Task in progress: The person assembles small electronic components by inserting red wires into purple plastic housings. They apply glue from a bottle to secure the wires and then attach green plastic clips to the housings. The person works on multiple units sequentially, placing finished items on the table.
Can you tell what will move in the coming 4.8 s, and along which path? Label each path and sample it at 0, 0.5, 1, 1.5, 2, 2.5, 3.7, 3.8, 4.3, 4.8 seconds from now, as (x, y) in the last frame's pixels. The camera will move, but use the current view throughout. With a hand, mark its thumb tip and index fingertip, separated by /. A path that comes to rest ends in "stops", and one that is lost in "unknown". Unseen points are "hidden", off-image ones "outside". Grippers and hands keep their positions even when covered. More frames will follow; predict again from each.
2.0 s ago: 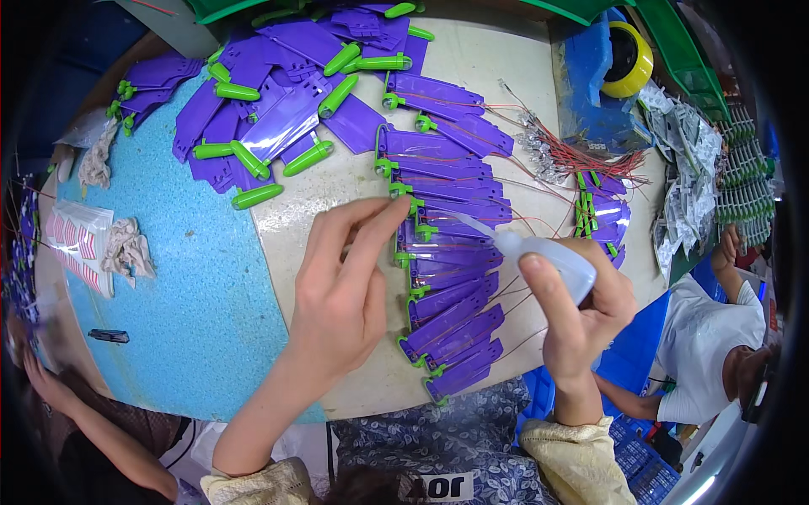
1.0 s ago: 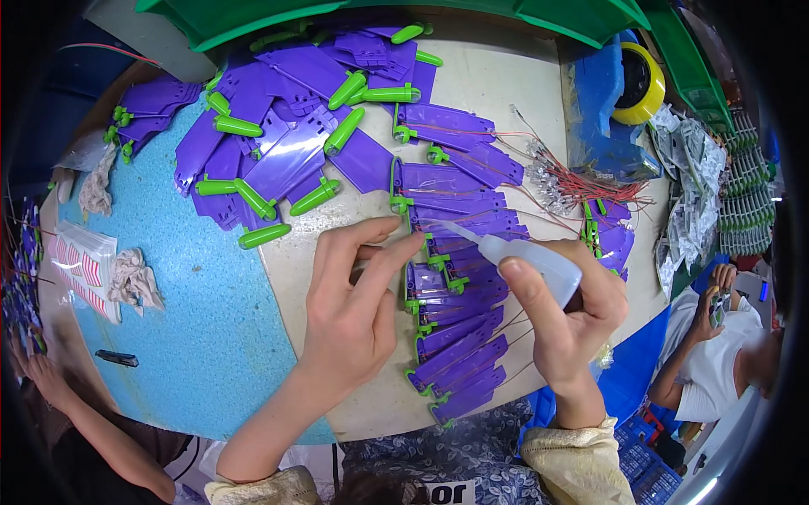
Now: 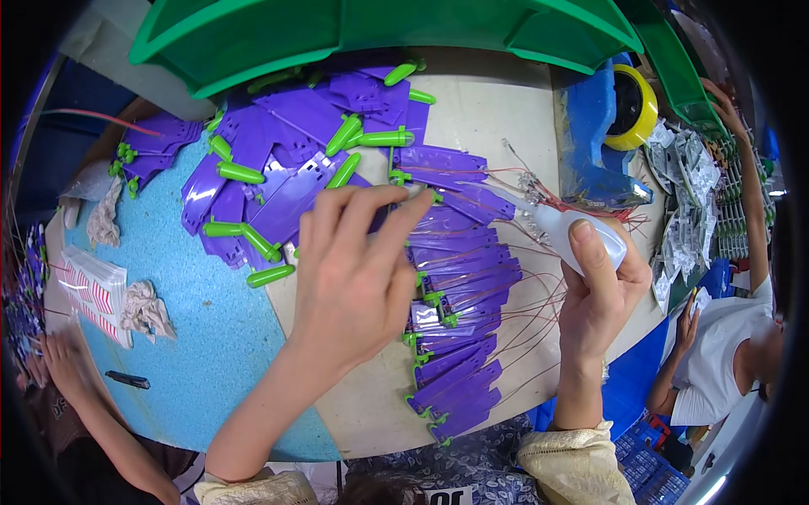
translucent glue bottle: (579, 237) (544, 248) (545, 217) (540, 189) (528, 89) (543, 94) stops
purple housing with red wire: (440, 165) (440, 165) (436, 169) (437, 170) (434, 166) (404, 364) (519, 408) (516, 408) (493, 389) (504, 400)
purple housing with red wire: (474, 202) (468, 220) stops
purple cover with green tip: hidden hidden hidden hidden hidden (581, 224) (574, 212) (573, 212) (551, 198) (584, 419)
left hand: (383, 255)/(418, 206) (356, 267)/(377, 220) (340, 230)/(364, 177) (374, 204)/(394, 140) (396, 184)/(422, 127) (375, 412)/(347, 335) (499, 444)/(499, 394) (498, 444)/(496, 394) (468, 423)/(466, 370) (501, 430)/(496, 379)
right hand: (572, 223)/(563, 225) (512, 245)/(521, 243) (512, 212)/(518, 210) (511, 178)/(514, 186) (522, 100)/(545, 74) (600, 232)/(598, 216) (589, 226)/(583, 200) (586, 226)/(582, 197) (563, 218)/(563, 201) (579, 419)/(589, 421)

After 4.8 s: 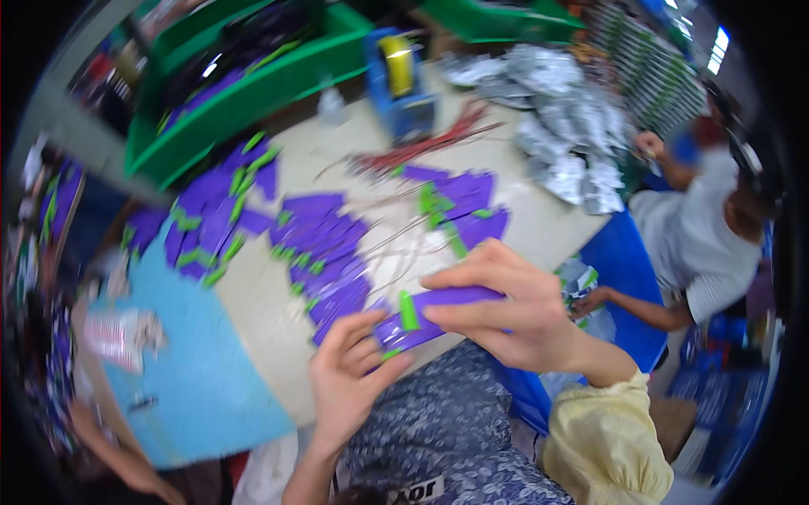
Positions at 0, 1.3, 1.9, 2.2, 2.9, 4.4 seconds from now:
purple housing with red wire: (404, 332) (415, 341) (402, 361) (404, 372) (402, 416) hidden
purple housing with red wire: (369, 344) (369, 344) (369, 344) (369, 344) (369, 344) (391, 355)
purple cover with green tip: (445, 304) (418, 338) (402, 361) (404, 372) (402, 416) hidden
purple cover with green tip: (497, 231) (497, 231) (491, 229) (467, 229) (404, 346) (389, 350)
left hand: (409, 359)/(379, 310) (418, 342)/(415, 326) (413, 365)/(410, 368) (402, 382)/(403, 369) (394, 428)/(392, 413) (384, 361)/(373, 351)
right hand: (454, 312)/(438, 298) (442, 321)/(442, 307) (504, 262)/(498, 242) (483, 230)/(478, 216) (407, 345)/(400, 335) (394, 389)/(395, 348)

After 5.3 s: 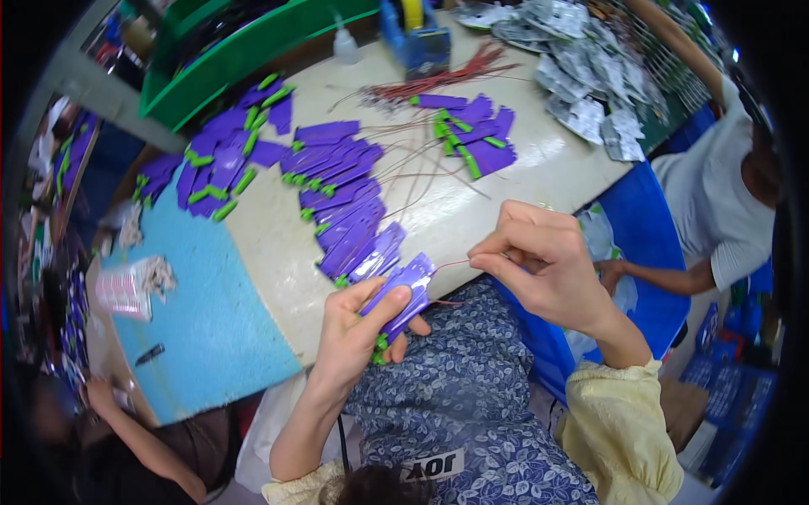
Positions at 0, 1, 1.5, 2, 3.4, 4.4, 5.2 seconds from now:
purple housing with red wire: (386, 298) (394, 324) (413, 292) (327, 262) (358, 267) hidden hidden
purple housing with red wire: (406, 297) (399, 322) hidden hidden hidden hidden hidden
purple housing with red wire: (378, 254) (378, 254) (378, 254) (379, 249) (396, 239) (381, 241) (379, 247)
purple cover with green tip: (406, 297) (393, 319) (408, 290) (323, 262) (353, 265) hidden hidden
purple cover with green tip: (490, 158) (500, 138) (368, 230) (352, 217) (390, 178) (333, 250) (363, 257)
left hand: (407, 284)/(417, 298) (393, 332)/(392, 317) (395, 319)/(389, 312) (346, 260)/(339, 244) (376, 265)/(357, 256) (383, 259)/(361, 239) (371, 292)/(377, 269)
right hand: (478, 270)/(480, 264) (530, 161)/(530, 145) (387, 229)/(383, 214) (371, 223)/(371, 208) (419, 187)/(423, 170) (388, 255)/(384, 220) (432, 242)/(419, 228)

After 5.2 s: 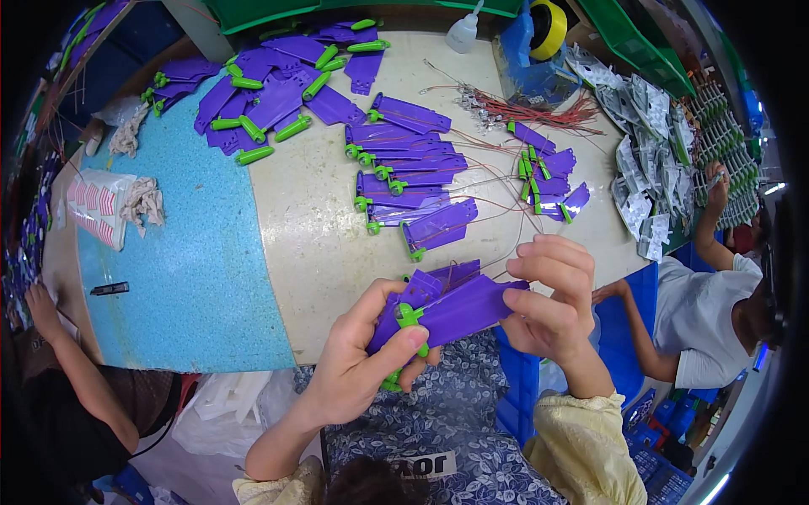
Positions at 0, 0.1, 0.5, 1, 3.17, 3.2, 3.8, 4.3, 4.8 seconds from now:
crumpled white rag: (143, 205) (143, 205) (143, 205) (134, 216) (159, 196) stops
purple housing with red wire: (440, 227) (440, 227) (440, 227) (440, 227) (440, 227) (440, 227) (440, 227) (430, 308) (458, 323)
purple cover with green tip: (458, 311) (458, 311) (436, 308) (229, 330) (435, 315) (436, 315) (444, 402) (416, 348) hidden
purple cover with green tip: hidden hidden hidden hidden (595, 219) (595, 219) (475, 302) (427, 302) (428, 310)
left hand: (422, 328)/(427, 298) (420, 329)/(426, 299) (402, 328)/(410, 299) (225, 356)/(231, 330) (442, 318)/(443, 319) (442, 317)/(443, 320) (405, 409)/(420, 389) (392, 359)/(391, 337) (445, 327)/(431, 292)
right hand: (494, 293)/(507, 288) (495, 292)/(511, 287) (486, 298)/(482, 287) (157, 207)/(133, 195) (543, 282)/(545, 269) (541, 287)/(541, 272) (493, 287)/(490, 273) (425, 292)/(433, 272) (437, 326)/(464, 297)

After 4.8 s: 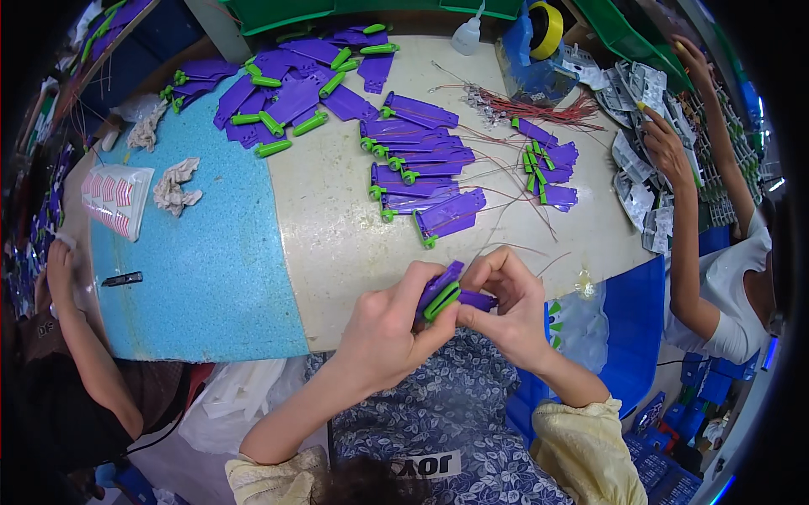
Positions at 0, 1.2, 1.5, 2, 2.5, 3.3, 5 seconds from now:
purple housing with red wire: (470, 299) (447, 295) (465, 303) (469, 306) (471, 308) (471, 308) hidden
purple cover with green tip: (441, 292) (443, 303) (463, 307) (468, 308) (469, 309) (470, 310) (438, 310)
left hand: (457, 309)/(443, 275) (445, 326)/(432, 302) (446, 339)/(440, 311) (447, 341)/(440, 317) (448, 342)/(441, 321) (448, 343)/(443, 317) (431, 299)/(451, 306)
right hand: (449, 310)/(475, 282) (462, 308)/(452, 269) (460, 323)/(459, 301) (460, 328)/(460, 309) (462, 327)/(462, 309) (459, 332)/(460, 310) (531, 259)/(536, 251)

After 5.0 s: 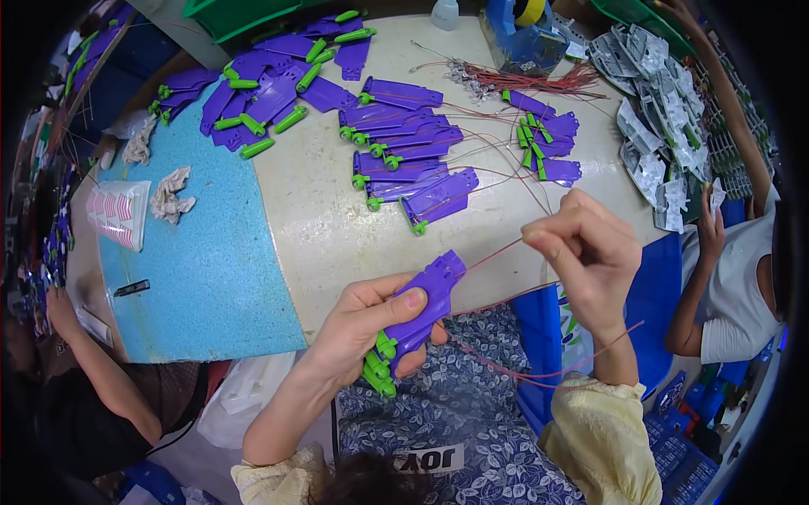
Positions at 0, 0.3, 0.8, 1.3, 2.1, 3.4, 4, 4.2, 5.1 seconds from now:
purple housing with red wire: (440, 198) (440, 198) (440, 198) (440, 198) (440, 198) (440, 198) (440, 198) (436, 227) (428, 251)
purple cover with green tip: (423, 300) (417, 296) (426, 304) (438, 305) (452, 311) (424, 297) (444, 273) (437, 281) hidden
purple cover with green tip: hidden hidden hidden hidden (570, 161) (478, 214) (442, 212) (433, 225) (411, 261)
purple cover with green tip: hidden hidden hidden hidden hidden (482, 183) (484, 166) stops
left hand: (418, 289)/(444, 294) (415, 284)/(440, 285) (431, 294)/(450, 300) (409, 286)/(439, 248) (443, 303)/(462, 265) (413, 315)/(416, 297) (408, 298)/(409, 284) (409, 298)/(408, 284) (432, 275)/(415, 239)
right hand: (525, 241)/(530, 233) (480, 297)/(481, 280) (473, 317)/(476, 306) (483, 265)/(497, 253) (500, 265)/(523, 266) (498, 174)/(499, 165) (490, 180)/(488, 152) (450, 239)/(435, 214) (443, 261)/(457, 246)

